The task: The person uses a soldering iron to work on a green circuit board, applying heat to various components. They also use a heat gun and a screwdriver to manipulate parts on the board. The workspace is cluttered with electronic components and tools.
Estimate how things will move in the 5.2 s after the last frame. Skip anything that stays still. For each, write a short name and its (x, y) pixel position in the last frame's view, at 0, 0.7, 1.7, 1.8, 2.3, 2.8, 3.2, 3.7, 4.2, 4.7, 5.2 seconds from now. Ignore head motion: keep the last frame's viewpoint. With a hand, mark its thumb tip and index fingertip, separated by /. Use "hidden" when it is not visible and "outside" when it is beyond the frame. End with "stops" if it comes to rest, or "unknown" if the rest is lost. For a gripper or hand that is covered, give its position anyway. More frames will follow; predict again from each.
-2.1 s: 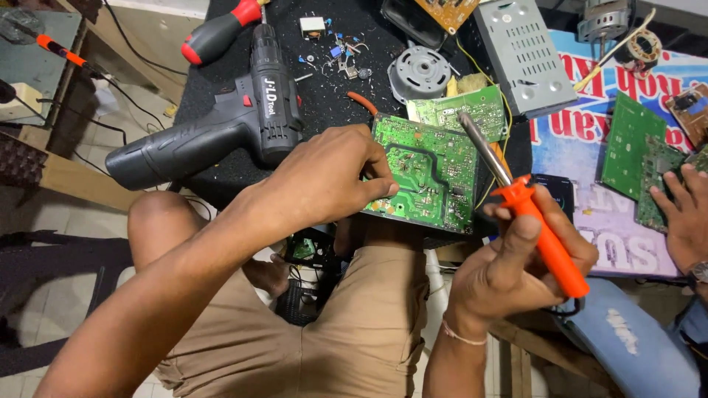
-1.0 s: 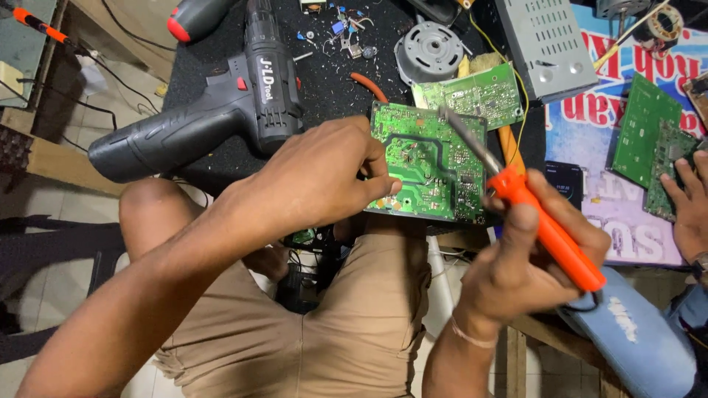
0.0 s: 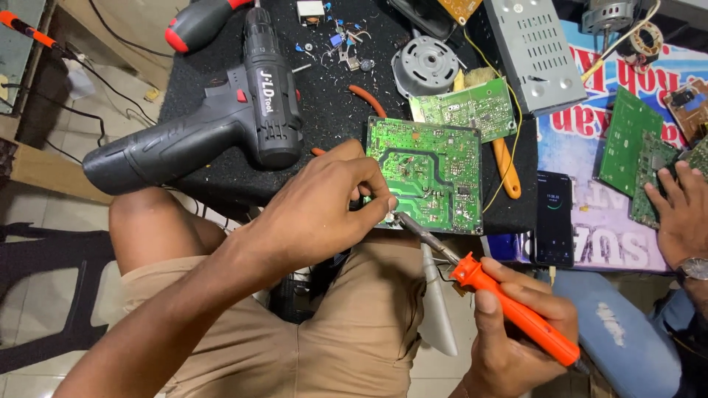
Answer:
orange soldering iron: (487, 285) (483, 291) (479, 293) (481, 294) (480, 299) (477, 297) (488, 294) stops
right hand: (483, 289)/(510, 290) (475, 294)/(506, 297) (479, 294)/(512, 301) (477, 293)/(510, 299) (467, 309)/(500, 311) (463, 305)/(495, 308) (476, 298)/(512, 304) (478, 301)/(513, 305) (472, 298)/(509, 304) (474, 302)/(510, 303) (472, 304)/(506, 308)

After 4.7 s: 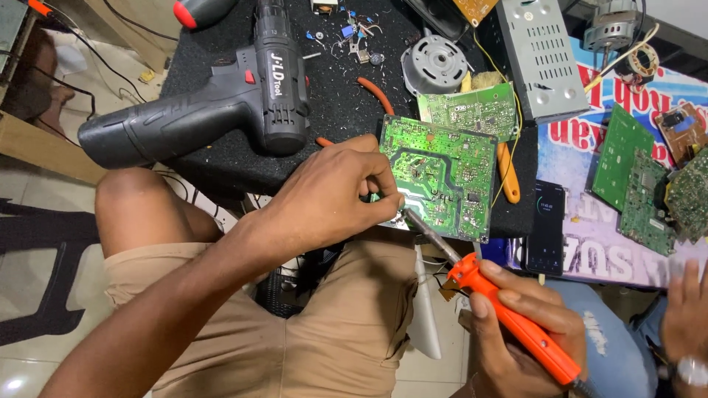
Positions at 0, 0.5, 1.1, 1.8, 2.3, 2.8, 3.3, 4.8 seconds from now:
orange soldering iron: (488, 293) (485, 296) (478, 296) (477, 301) (462, 300) (458, 301) (459, 302) (508, 314)
right hand: (473, 302)/(509, 304) (471, 304)/(505, 309) (466, 308)/(501, 308) (465, 312)/(500, 312) (450, 310)/(483, 312) (446, 310)/(477, 313) (448, 313)/(480, 313) (520, 323)/(556, 331)

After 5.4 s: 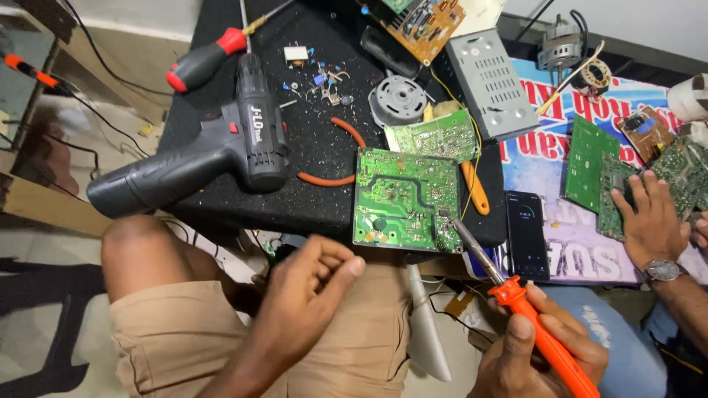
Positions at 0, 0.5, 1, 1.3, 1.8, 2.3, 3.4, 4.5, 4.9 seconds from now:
orange soldering iron: (523, 311) (531, 311) (554, 231) (503, 174) (491, 184) (485, 182) (471, 176) (464, 172) (466, 172)
square green circuit board with dark traces: (407, 200) (410, 199) (386, 185) stops
left hand: (359, 262)/(356, 268) (361, 232)/(376, 248) (355, 255)/(357, 233) (296, 314)/(297, 302) (301, 324)/(298, 326) (299, 145)/(319, 153) (354, 104)/(357, 83) (314, 36)/(342, 35) (323, 42)/(342, 48)
right hand: (523, 311)/(553, 321) (537, 316)/(563, 323) (561, 244)/(590, 238) (509, 179)/(531, 175) (488, 186)/(511, 181) (481, 187)/(505, 183) (467, 179)/(493, 178) (462, 173)/(486, 174) (463, 175)/(487, 177)

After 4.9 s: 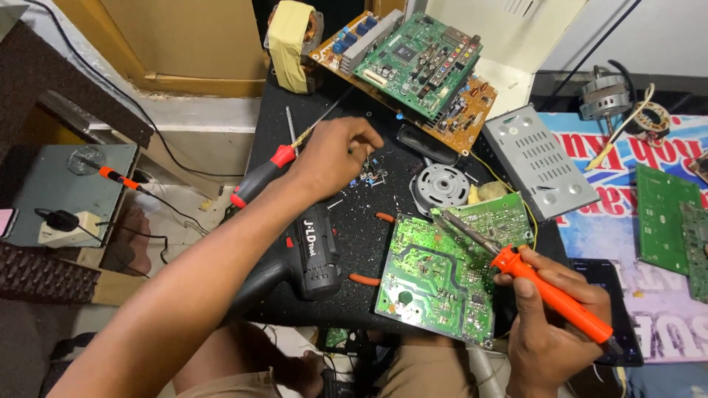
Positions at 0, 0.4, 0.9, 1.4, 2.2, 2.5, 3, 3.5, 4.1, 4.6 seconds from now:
left hand: (361, 148)/(380, 150) (384, 174)/(379, 166) (360, 153)/(377, 152) (366, 157)/(382, 152) (377, 155)/(387, 154) (377, 145)/(384, 146) (378, 147)/(385, 141) (382, 156)/(380, 151) (372, 150)/(374, 148) (371, 167)/(376, 165)

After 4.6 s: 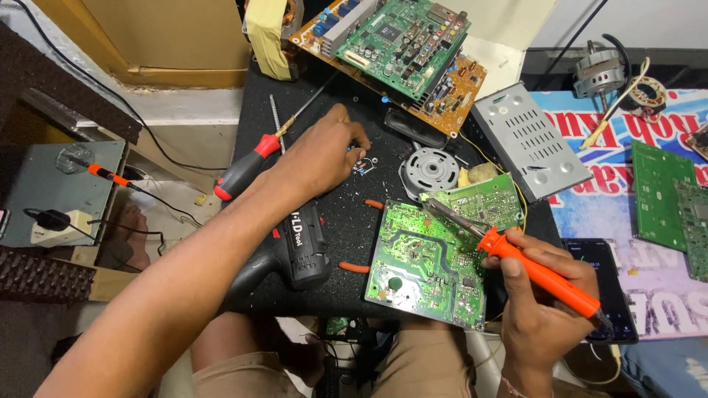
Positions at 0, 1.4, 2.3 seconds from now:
left hand: (359, 153)/(364, 151) (354, 147)/(366, 146) (358, 168)/(360, 169)

